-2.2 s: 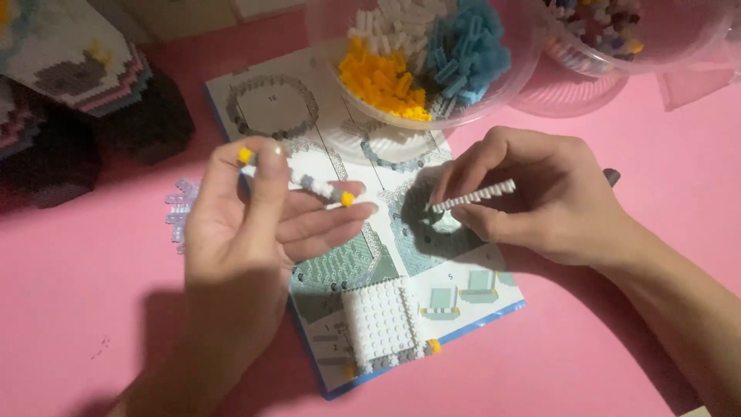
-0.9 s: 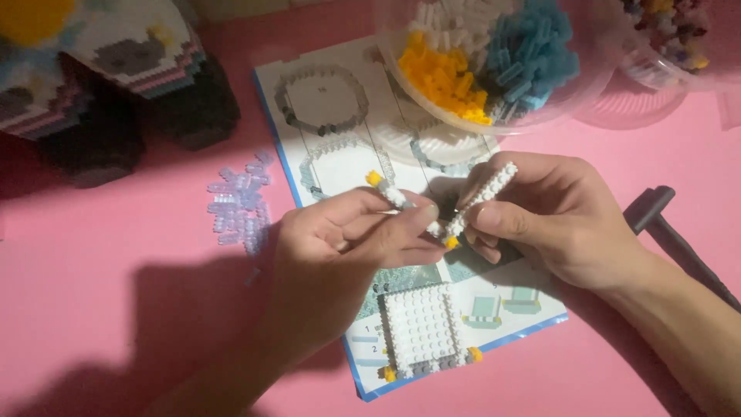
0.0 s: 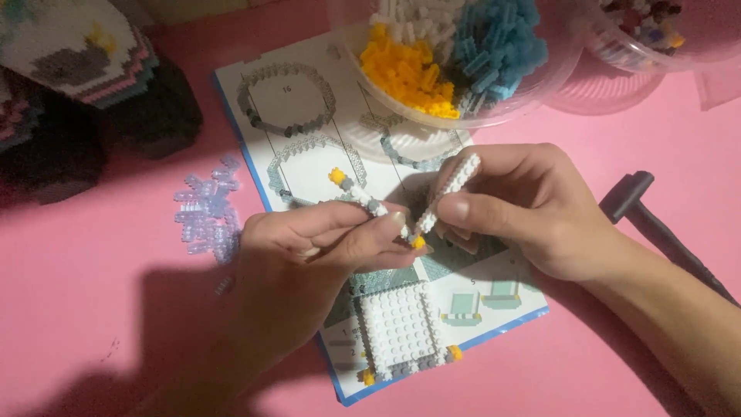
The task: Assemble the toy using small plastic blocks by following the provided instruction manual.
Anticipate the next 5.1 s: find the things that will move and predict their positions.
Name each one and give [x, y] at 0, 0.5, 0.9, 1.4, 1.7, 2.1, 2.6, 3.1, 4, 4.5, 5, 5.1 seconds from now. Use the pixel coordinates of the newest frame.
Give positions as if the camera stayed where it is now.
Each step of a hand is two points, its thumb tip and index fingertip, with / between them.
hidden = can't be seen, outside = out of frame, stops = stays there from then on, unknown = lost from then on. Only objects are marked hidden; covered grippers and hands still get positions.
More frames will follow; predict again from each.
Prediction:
left hand: [398, 222]/[402, 246] [403, 221]/[407, 242] [401, 225]/[405, 241] [401, 220]/[404, 237] [406, 233]/[403, 239] [409, 235]/[403, 237] [413, 236]/[405, 245] [406, 222]/[410, 235] stops
right hand: [442, 210]/[446, 230] [442, 205]/[449, 232] [437, 207]/[446, 232] [433, 205]/[442, 224] [431, 208]/[421, 205] [426, 230]/[411, 207] [437, 209]/[429, 220] [437, 211]/[441, 234] [435, 211]/[433, 224] [435, 209]/[433, 223] [434, 210]/[430, 222] [438, 209]/[422, 211]

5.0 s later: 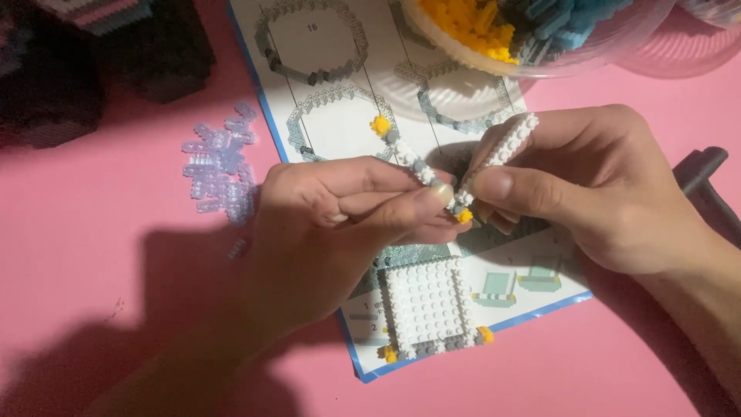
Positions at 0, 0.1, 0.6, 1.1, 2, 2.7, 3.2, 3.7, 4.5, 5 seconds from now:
right hand: [480, 182]/[472, 196] [482, 182]/[462, 183] [476, 181]/[473, 190] [463, 188]/[456, 178] [474, 182]/[471, 194] [463, 187]/[467, 193] [463, 188]/[453, 186] [476, 186]/[454, 178] [477, 186]/[467, 192] [475, 186]/[466, 196]

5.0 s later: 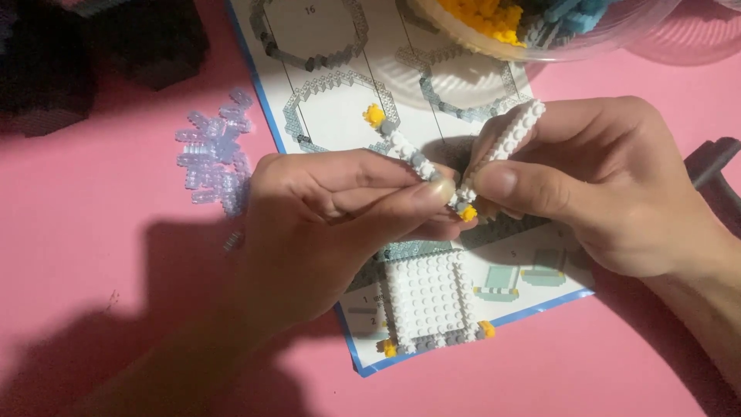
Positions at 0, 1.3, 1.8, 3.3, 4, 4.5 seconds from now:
long white block strip: [505, 147] [505, 143] [507, 144] [499, 149] [499, 175] [490, 214]
left hand: [443, 194]/[443, 205] [441, 194]/[444, 202] [440, 193]/[440, 203] [438, 196]/[440, 199] [431, 212]/[445, 193] [412, 206]/[407, 158]
right hand: [480, 177]/[470, 188] [480, 174]/[466, 173] [487, 172]/[471, 173] [470, 183]/[451, 165] [458, 210]/[446, 200] [466, 240]/[474, 242]

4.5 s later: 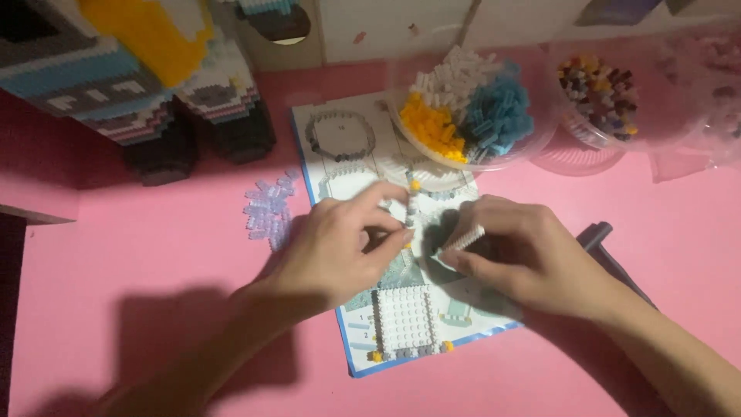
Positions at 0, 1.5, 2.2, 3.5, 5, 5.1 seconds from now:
white and gray block strip with yellow ends: [411, 214] [418, 237] [424, 245] [416, 237] stops
long white block strip: [461, 242] [459, 257] [463, 260] stops
left hand: [411, 235]/[409, 205] [424, 249]/[401, 236] [407, 263]/[419, 239] [418, 264]/[417, 208] [424, 283]/[419, 210] [426, 282]/[420, 213]
right hand: [446, 258]/[451, 261] [438, 284]/[426, 217] [439, 286]/[426, 217] [462, 279]/[456, 245] stops

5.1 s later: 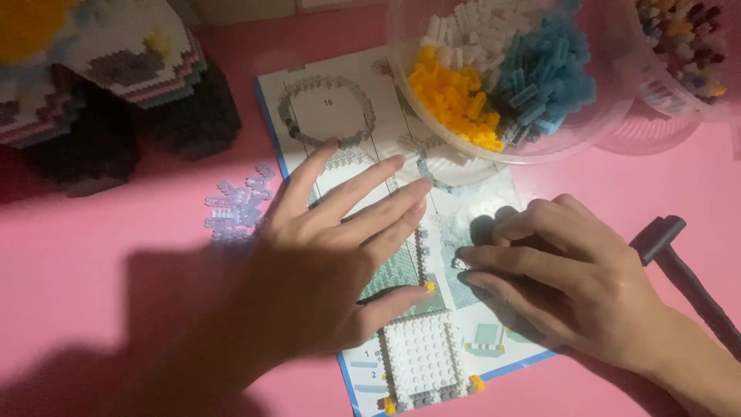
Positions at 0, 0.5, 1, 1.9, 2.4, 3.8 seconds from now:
long white block strip: [478, 268] [471, 282] [468, 284] [464, 286] hidden [467, 275]
small black plastic hammer: [699, 294] [699, 294] [699, 294] [699, 294] [699, 294] [560, 339]
right hand: [475, 285]/[466, 253] [458, 295]/[453, 266] [456, 294]/[447, 265] [458, 291]/[441, 269] [444, 263]/[443, 275] [605, 385]/[598, 354]

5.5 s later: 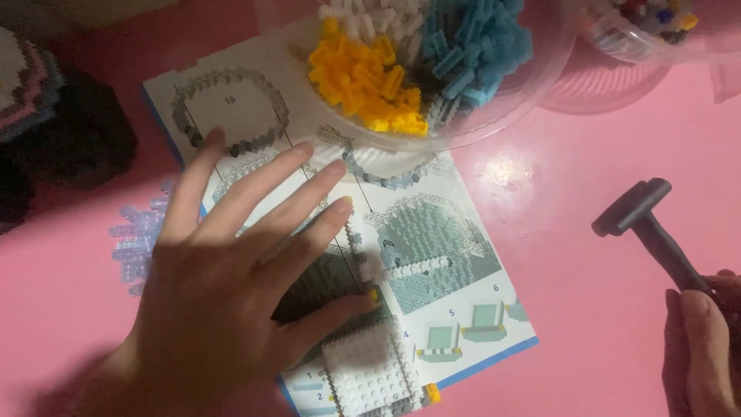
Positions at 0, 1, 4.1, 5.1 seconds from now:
white and gray block strip with yellow ends: [360, 249] [357, 271] [360, 329] [360, 329]
long white block strip: [418, 269] [379, 227] [376, 286] [376, 286]
small black plastic hammer: [678, 265] [687, 271] [651, 289] outside
left hand: [381, 295]/[347, 215] [367, 279]/[344, 277] [324, 298]/[327, 288] [323, 232]/[349, 204]
right hand: [683, 312]/[690, 286] [682, 314]/[691, 289] [626, 264]/[638, 262] [436, 137]/[447, 115]

